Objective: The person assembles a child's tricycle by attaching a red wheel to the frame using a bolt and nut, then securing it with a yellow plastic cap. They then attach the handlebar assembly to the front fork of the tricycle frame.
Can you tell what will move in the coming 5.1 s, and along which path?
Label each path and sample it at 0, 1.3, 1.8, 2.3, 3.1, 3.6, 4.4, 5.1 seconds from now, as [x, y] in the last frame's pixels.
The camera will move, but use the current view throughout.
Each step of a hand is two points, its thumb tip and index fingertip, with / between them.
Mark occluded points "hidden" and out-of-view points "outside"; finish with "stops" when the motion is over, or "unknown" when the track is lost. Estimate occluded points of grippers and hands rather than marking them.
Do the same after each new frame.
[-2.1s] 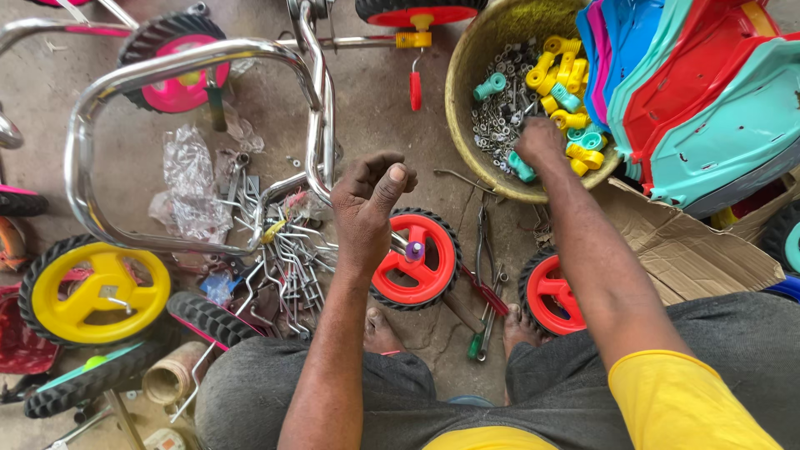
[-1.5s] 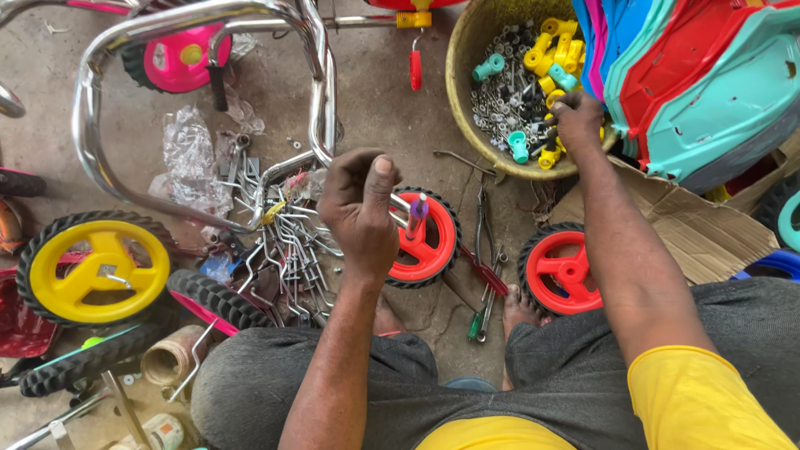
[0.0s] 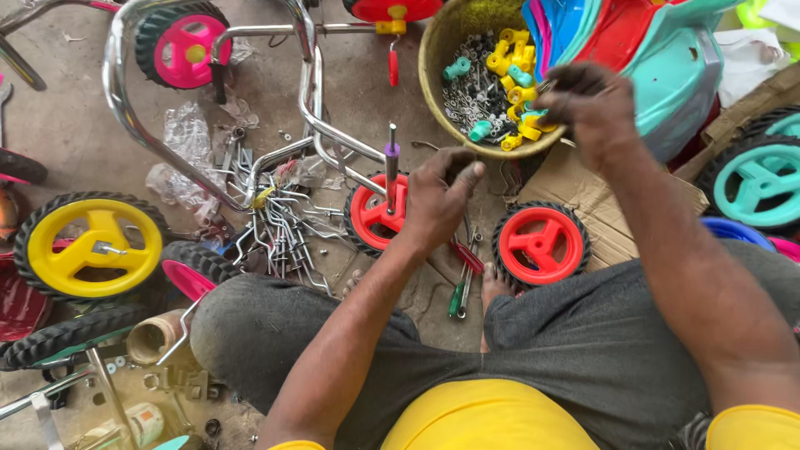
chrome tricycle frame: [310, 85] [310, 85] [310, 85] [310, 85] [310, 85] [310, 85] [311, 78] [307, 67]
small metal washer: hidden [485, 175] [482, 160] [388, 96] [395, 123] [397, 125] hidden hidden
left hand: [480, 165]/[473, 153] [485, 180]/[484, 178] [481, 172]/[478, 149] [382, 119]/[381, 88] [388, 125]/[398, 105] [394, 131]/[394, 109] [397, 146]/[394, 145] [404, 144]/[395, 140]
right hand: [546, 95]/[549, 77] [488, 171]/[479, 163] [495, 158]/[491, 150] [499, 127]/[502, 109] [527, 108]/[531, 96] [523, 112]/[526, 102] [473, 103]/[473, 88] [450, 99]/[444, 85]

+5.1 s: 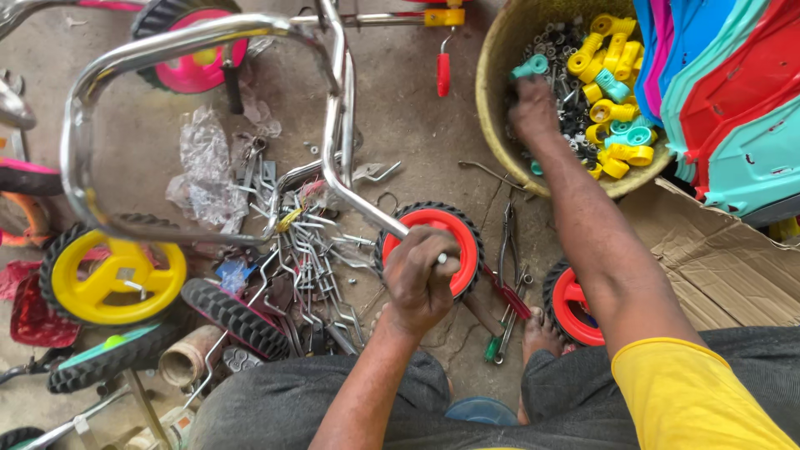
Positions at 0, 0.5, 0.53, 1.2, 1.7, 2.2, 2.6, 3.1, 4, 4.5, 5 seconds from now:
red wheel with black tyre: [588, 300] [588, 300] [588, 300] [588, 300] [588, 300] [588, 300] [588, 300] [613, 310] [471, 283] [461, 263] [456, 288]
chrome tricycle frame: [338, 122] [335, 143] [336, 145] [345, 152] [343, 139] [359, 122] [347, 135] stops
black plastic spacer sleeve: hidden [524, 167] [510, 180] [455, 269] [465, 269] [468, 244] [458, 252] [458, 252] hidden hidden hidden
left hand: [462, 252]/[451, 239] [464, 242]/[451, 231] [464, 241]/[452, 230] [475, 251]/[461, 234] [455, 241]/[457, 226] [468, 228]/[462, 210] [457, 272]/[422, 193] [403, 234]/[418, 191] [347, 261]/[339, 187] [387, 246]/[350, 183] [375, 240]/[349, 191]
right hand: [518, 97]/[512, 76] [546, 154]/[544, 143] [526, 175]/[520, 160] [455, 237]/[452, 216] [444, 241]/[457, 230] [462, 249]/[469, 200] [638, 242]/[648, 233] [624, 282]/[652, 258] [570, 204]/[553, 200] [554, 159]/[577, 88] [359, 109]/[376, 99]

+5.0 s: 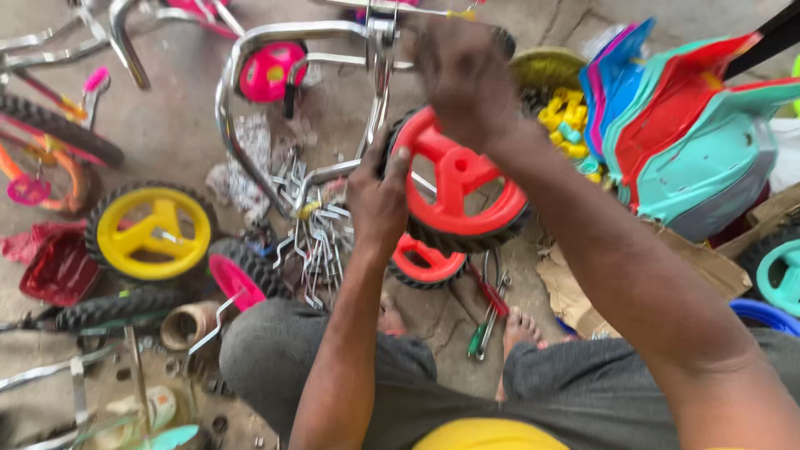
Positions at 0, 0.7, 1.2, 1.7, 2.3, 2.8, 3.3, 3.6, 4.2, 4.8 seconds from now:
red wheel with black tyre: [459, 169] [452, 199] [442, 189] [417, 138] [465, 183] [455, 187] [440, 177] [430, 165] [485, 149] [468, 136]
chrome tricycle frame: [379, 100] [371, 97] [366, 100] [357, 98] [372, 100] [368, 105] [366, 102] [364, 92] [378, 93] [388, 72]
dark metal washer: hidden hidden hidden hidden hidden hidden [449, 175] [450, 178] [451, 159] hidden
left hand: [403, 145]/[387, 118] [393, 161]/[383, 127] [434, 131]/[404, 119] [417, 135]/[395, 122] [437, 129]/[412, 117] [437, 129]/[413, 112] [436, 129]/[411, 112] [439, 130]/[412, 111] [444, 163]/[441, 129] [451, 167]/[440, 163]
right hand: [411, 45]/[421, 42] [475, 104]/[462, 78] [448, 151]/[445, 149] [452, 148]/[445, 136] [443, 186]/[446, 167] [447, 190]/[440, 174] [464, 182]/[451, 174] [461, 186]/[453, 177] [457, 170]/[452, 156] [528, 128]/[529, 119]

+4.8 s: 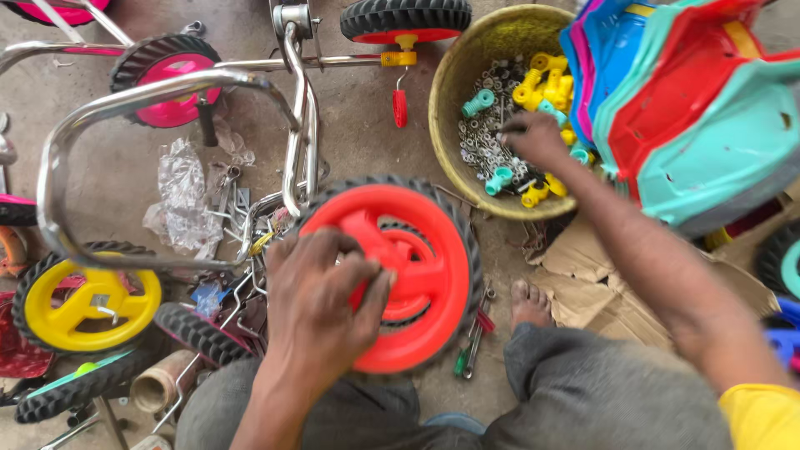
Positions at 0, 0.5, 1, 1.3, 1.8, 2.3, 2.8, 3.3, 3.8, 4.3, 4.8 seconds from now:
red wheel with black tyre: [390, 273] [382, 274] [384, 274] [389, 272] [388, 277] [386, 266] [387, 250] [395, 254] [390, 262] [400, 260] [398, 260]
chrome tricycle frame: [300, 144] [301, 128] [296, 144] [279, 152] [266, 214] [261, 187] [266, 178] [279, 203] [269, 182] [296, 184] [293, 190]
thin metal pin: hidden hidden hidden hidden [396, 238] [384, 233] [391, 250] [403, 247] [405, 255] stops
left hand: [387, 277]/[371, 278] [389, 284]/[376, 276] [391, 280]/[377, 274] [387, 274]/[371, 276] [344, 239]/[334, 206] [368, 250]/[367, 238] [366, 232]/[377, 219] [381, 243]/[390, 236] [378, 259]/[383, 256] [383, 254]/[387, 250] [385, 257]/[386, 251]
right hand: [499, 138]/[499, 127] [485, 159]/[483, 155] [480, 156]/[489, 150] [516, 99]/[514, 85] [398, 238]/[391, 226] [403, 239]/[397, 235] [396, 252]/[395, 250] [410, 244]/[410, 238] [416, 253]/[413, 247] [417, 268]/[414, 266] [415, 266]/[417, 262]

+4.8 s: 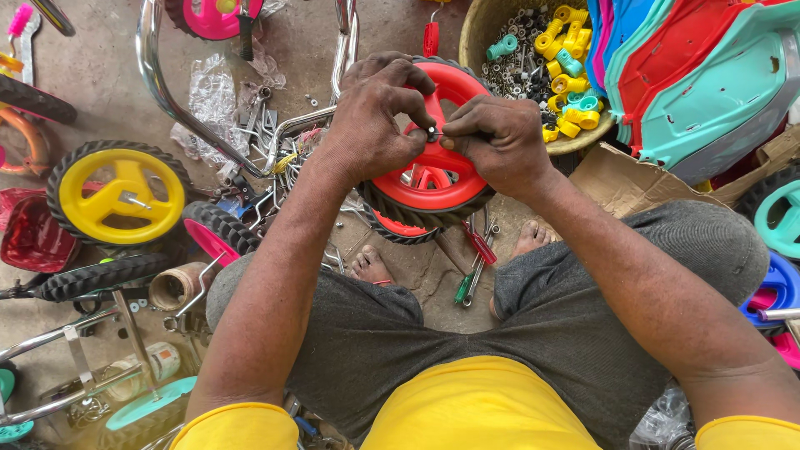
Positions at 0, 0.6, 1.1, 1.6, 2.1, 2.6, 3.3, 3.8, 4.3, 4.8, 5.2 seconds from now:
chrome tricycle frame: [345, 53] [344, 30] [349, 42] [349, 42] [350, 79] [347, 65] [294, 129] [299, 134] [313, 114] [329, 92] [319, 95]
thin metal pin: [441, 132] [446, 135] [443, 131] [440, 136] [445, 137] [446, 124] [423, 134] [440, 128] [440, 129] [441, 132] [444, 136]
left hand: [419, 135]/[421, 128] [420, 132]/[425, 126] [421, 133]/[423, 126] [423, 136]/[424, 129] [401, 117]/[408, 103] [408, 83]/[399, 62] [401, 90]/[394, 80] [397, 90]/[390, 91] unknown
right hand: [446, 142]/[450, 133] [449, 136]/[451, 129] [450, 140]/[453, 135] [442, 147]/[450, 137] [457, 141]/[465, 139] [450, 125]/[460, 124] [432, 140]/[427, 128] [453, 132]/[446, 128] [449, 134]/[444, 128] [451, 135]/[445, 129] [450, 140]/[451, 138]

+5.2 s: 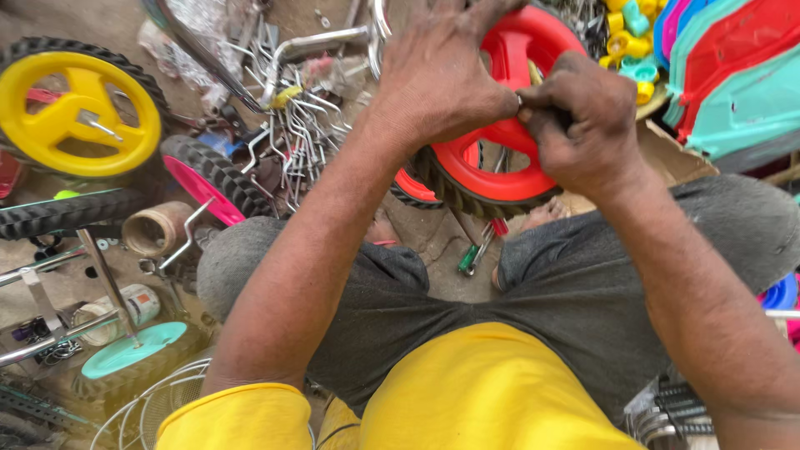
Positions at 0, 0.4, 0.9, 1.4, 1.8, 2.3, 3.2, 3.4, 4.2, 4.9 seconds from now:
red wheel with black tyre: [506, 106] [509, 109] [506, 105] [512, 113] [516, 107] [505, 113] [498, 124] [498, 122] [501, 113] [508, 134]
chrome tricycle frame: [378, 19] [371, 26] [363, 36] [396, 4] [406, 5] outside outside outside outside outside
dark metal washer: hidden hidden hidden [519, 114] [519, 105] [505, 116] [501, 127] [501, 124] stops
thin metal pin: [522, 100] [537, 105] [541, 100] [530, 114] [532, 104] [521, 116] [514, 128] [515, 122] [517, 110] [515, 125]
left hand: [515, 102]/outside [515, 91]/[493, 5] [516, 90]/outside [501, 107]/[486, 3] [505, 107]/[486, 1] [492, 110]/[474, 5] [488, 117]/[470, 17] [491, 108]/[469, 7] [460, 80]/[462, 9] [469, 71]/[480, 29]
right hand: [527, 106]/[532, 105] [544, 109]/[540, 99] [544, 104]/[552, 100] [531, 117]/[542, 99] [530, 127]/[538, 107] [547, 119]/[534, 113] [522, 145]/[523, 123] [517, 137]/[523, 116] [525, 120]/[529, 101] [518, 130]/[523, 110]

